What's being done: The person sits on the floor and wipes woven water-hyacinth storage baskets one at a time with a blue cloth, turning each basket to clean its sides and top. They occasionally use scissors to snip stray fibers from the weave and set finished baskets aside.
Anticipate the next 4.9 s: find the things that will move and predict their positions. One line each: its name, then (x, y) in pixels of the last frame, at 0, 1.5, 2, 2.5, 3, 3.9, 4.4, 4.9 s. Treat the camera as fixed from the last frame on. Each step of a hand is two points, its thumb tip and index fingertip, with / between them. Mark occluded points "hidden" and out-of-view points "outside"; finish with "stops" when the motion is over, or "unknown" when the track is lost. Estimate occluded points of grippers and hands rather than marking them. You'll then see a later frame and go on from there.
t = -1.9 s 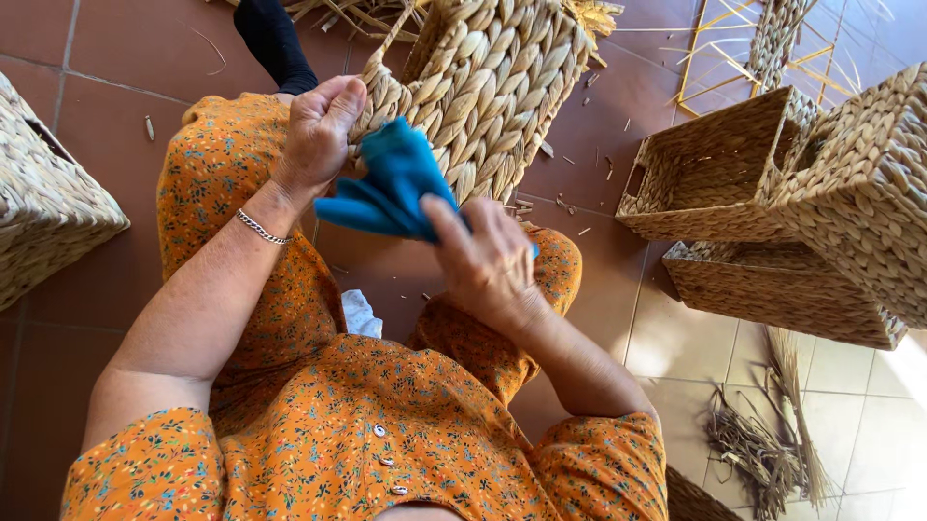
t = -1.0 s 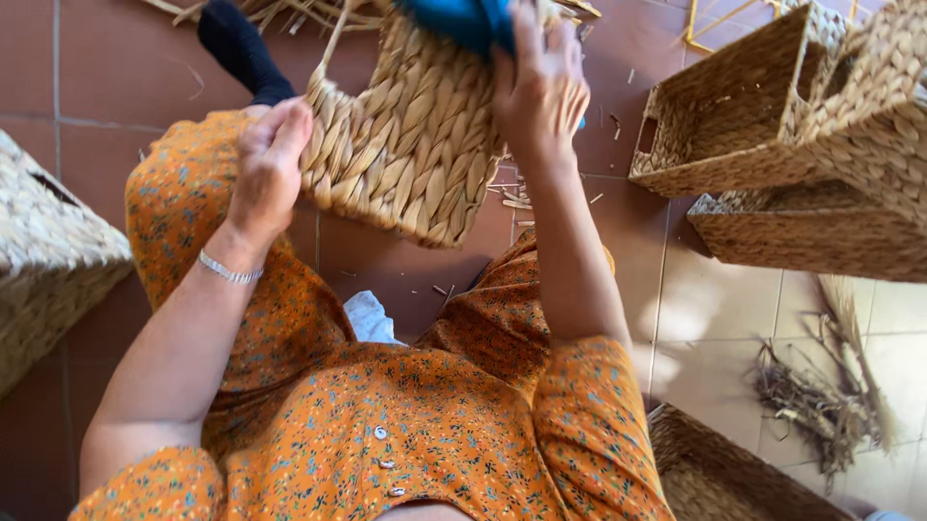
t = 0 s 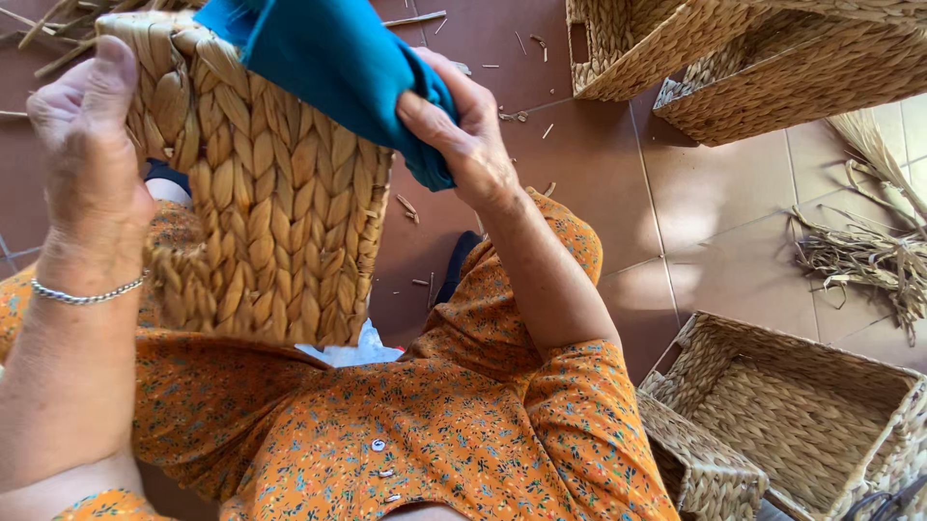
woven water-hyacinth basket: (253, 188) (372, 117) (351, 166) (358, 169) (364, 114) (367, 145) (350, 145) (347, 147)
blue cloth: (340, 69) (283, 157) (419, 36) (328, 101) (275, 227) (314, 132) (387, 81) (370, 86)
left hand: (115, 63)/(156, 92) (257, 187)/(273, 225) (257, 194)/(280, 216) (251, 200)/(275, 225) (249, 202)/(278, 215) (259, 194)/(274, 220) stops
right hand: (408, 106)/(392, 58) (344, 193)/(297, 187) (399, 36)/(392, 2) (392, 92)/(352, 74) (320, 246)/(270, 229) (379, 124)/(341, 106) (416, 77)/(407, 70) (391, 141)/(411, 78)

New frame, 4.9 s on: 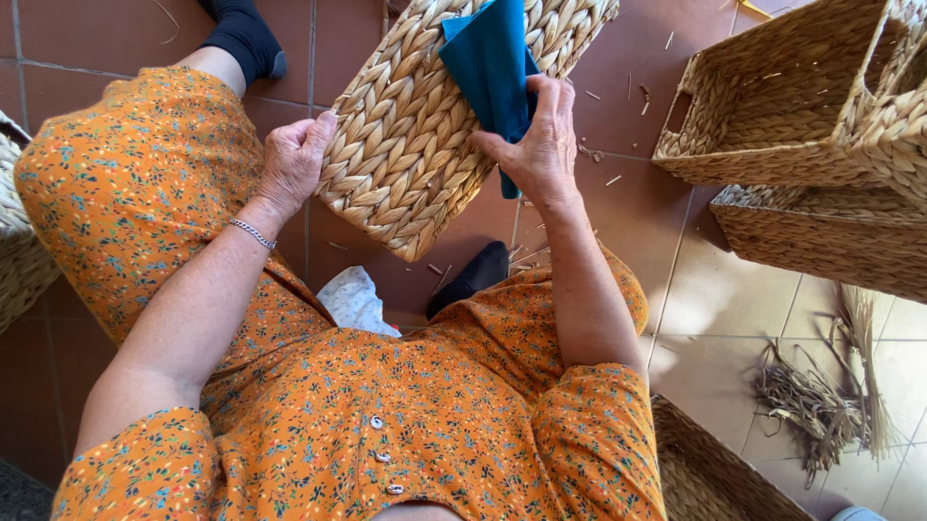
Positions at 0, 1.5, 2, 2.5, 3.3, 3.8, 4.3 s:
woven water-hyacinth basket: (435, 116) (453, 109) (464, 87) (450, 97) (447, 102) (451, 105) (455, 92)
blue cloth: (492, 72) (431, 51) (404, 87) outside (483, 29) outside (349, 196)
left hand: (330, 116)/(332, 147) (334, 116)/(338, 141) (334, 120)/(333, 145) (335, 118)/(331, 149) (309, 101)/(349, 130) (343, 121)/(352, 151) (305, 93)/(332, 136)
right hand: (486, 134)/(536, 84) (461, 58)/(483, 56) (428, 166)/(436, 131) (552, 24)/outside (494, 109)/(482, 67) (565, 34)/outside (417, 226)/(379, 209)

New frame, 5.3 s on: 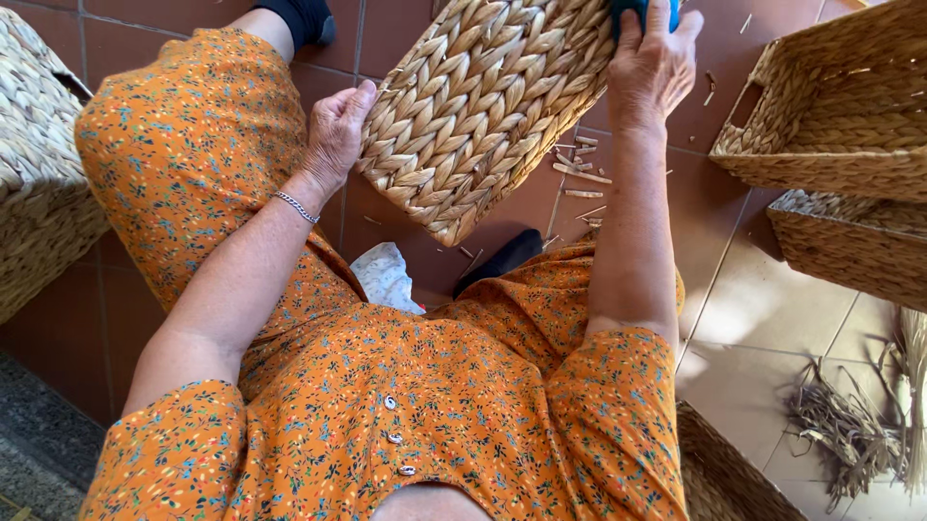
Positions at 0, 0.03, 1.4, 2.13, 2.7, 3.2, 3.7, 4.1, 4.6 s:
woven water-hyacinth basket: (485, 104) (482, 104) (493, 86) (540, 60) (433, 95) (391, 30) (418, 50) (430, 37) (468, 65)
blue cloth: (637, 14) (630, 14) (668, 13) (609, 122) outside (554, 58) (404, 15) (574, 45) (575, 3)
left hand: (369, 82)/(384, 108) (367, 80)/(382, 107) (334, 103)/(348, 103) (416, 53)/(415, 91) outside (236, 7)/outside (339, 120)/(278, 4) (334, 114)/outside (374, 159)/(326, 50)
right hand: (620, 7)/outside (607, 17)/outside (651, 38)/(680, 4) (609, 130)/(593, 114) (488, 102)/(514, 51) (532, 77)/(557, 54) (435, 102)/(442, 54) (542, 47)/(568, 31) (560, 54)/(586, 14)

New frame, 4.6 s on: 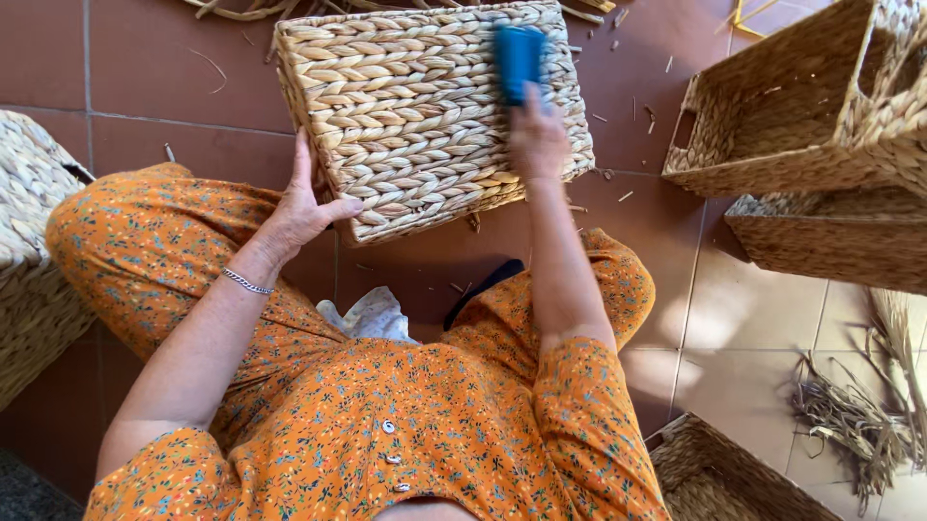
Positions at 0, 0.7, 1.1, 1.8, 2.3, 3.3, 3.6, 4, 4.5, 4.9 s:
woven water-hyacinth basket: (435, 119) (438, 115) (441, 108) (442, 110) (440, 122) (442, 114) (440, 122) (450, 108) stops
blue cloth: (519, 61) (520, 44) (352, 78) (344, 150) (550, 107) (363, 176) (581, 119) (362, 151) (544, 93) (401, 55)
left hand: (359, 207)/(310, 120) (378, 227)/(304, 133) (380, 222)/(303, 128) (384, 233)/(350, 139) (379, 223)/(304, 122) (367, 229)/(303, 120) (372, 228)/(304, 119) (376, 224)/(323, 121) (381, 222)/(305, 117) (375, 230)/(305, 131)
right hand: (513, 102)/(529, 69) (512, 81)/(532, 51) (364, 140)/(366, 89) (374, 206)/(368, 164) (518, 129)/(545, 110) (406, 223)/(394, 185) (562, 141)/(587, 122) (385, 205)/(383, 164) (511, 114)/(534, 99) (441, 107)/(426, 65)

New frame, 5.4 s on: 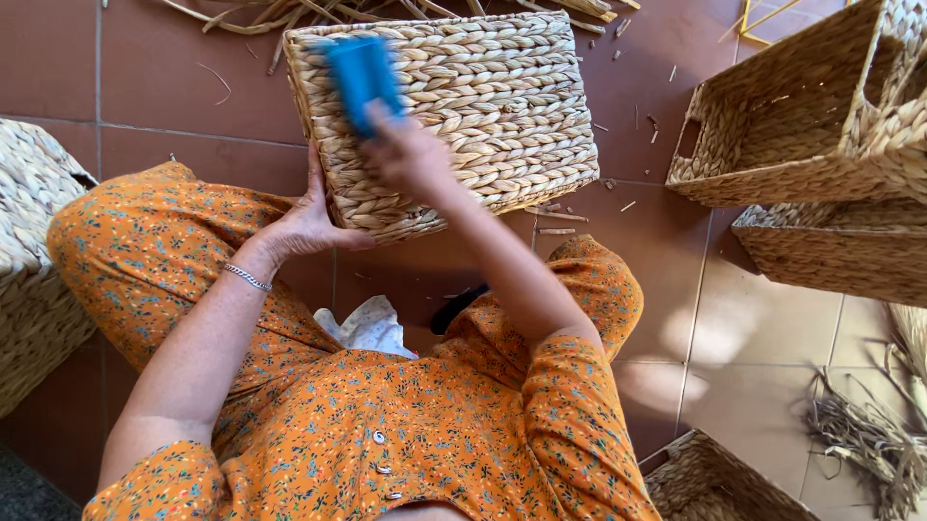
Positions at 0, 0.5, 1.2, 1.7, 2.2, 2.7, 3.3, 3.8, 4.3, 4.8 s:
blue cloth: (362, 81) (593, 92) (580, 119) (399, 143) (398, 154) (593, 135) (517, 71) (304, 110) (554, 76) (491, 108)
right hand: (367, 138)/(361, 94) (565, 91)/(595, 90) (550, 135)/(582, 113) (433, 196)/(430, 157) (411, 215)/(410, 168) (570, 137)/(602, 126) (513, 107)/(534, 75) (339, 161)/(322, 116) (518, 90)/(532, 90) (503, 152)/(513, 117)

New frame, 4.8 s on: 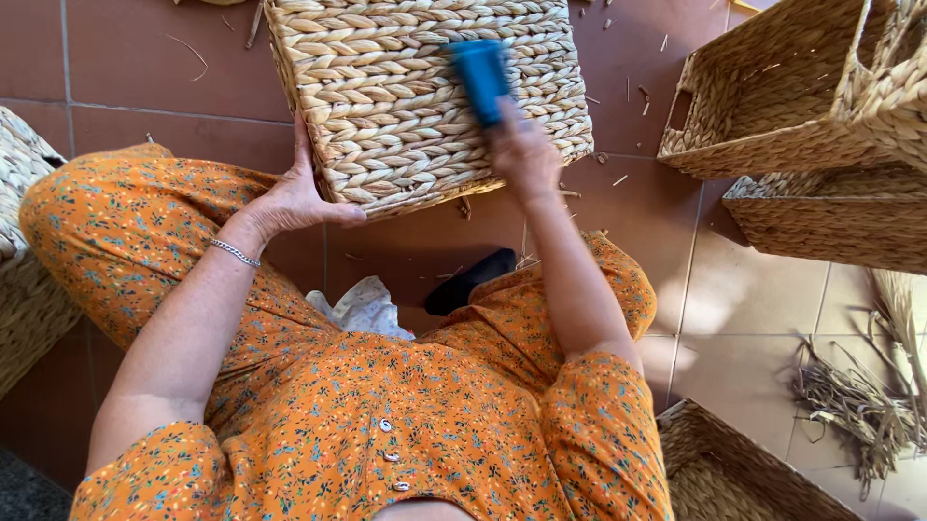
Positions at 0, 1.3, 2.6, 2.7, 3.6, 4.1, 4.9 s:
woven water-hyacinth basket: (432, 98) (429, 101) (494, 153) (484, 153) (489, 111) (476, 100) (471, 101)
blue cloth: (481, 80) (372, 139) (673, 109) (654, 106) (653, 51) (534, 56) (647, 75)
left hand: (359, 216)/(285, 113) (355, 214)/(291, 119) (388, 171)/(329, 99) (388, 175)/(315, 103) (378, 133)/(337, 96) (343, 97)/(332, 81) (339, 92)/(344, 90)
right hand: (494, 126)/(503, 88) (405, 194)/(400, 156) (682, 99)/(709, 81) (658, 96)/(691, 77) (625, 95)/(650, 70) (565, 118)/(554, 75) (624, 101)/(649, 81)

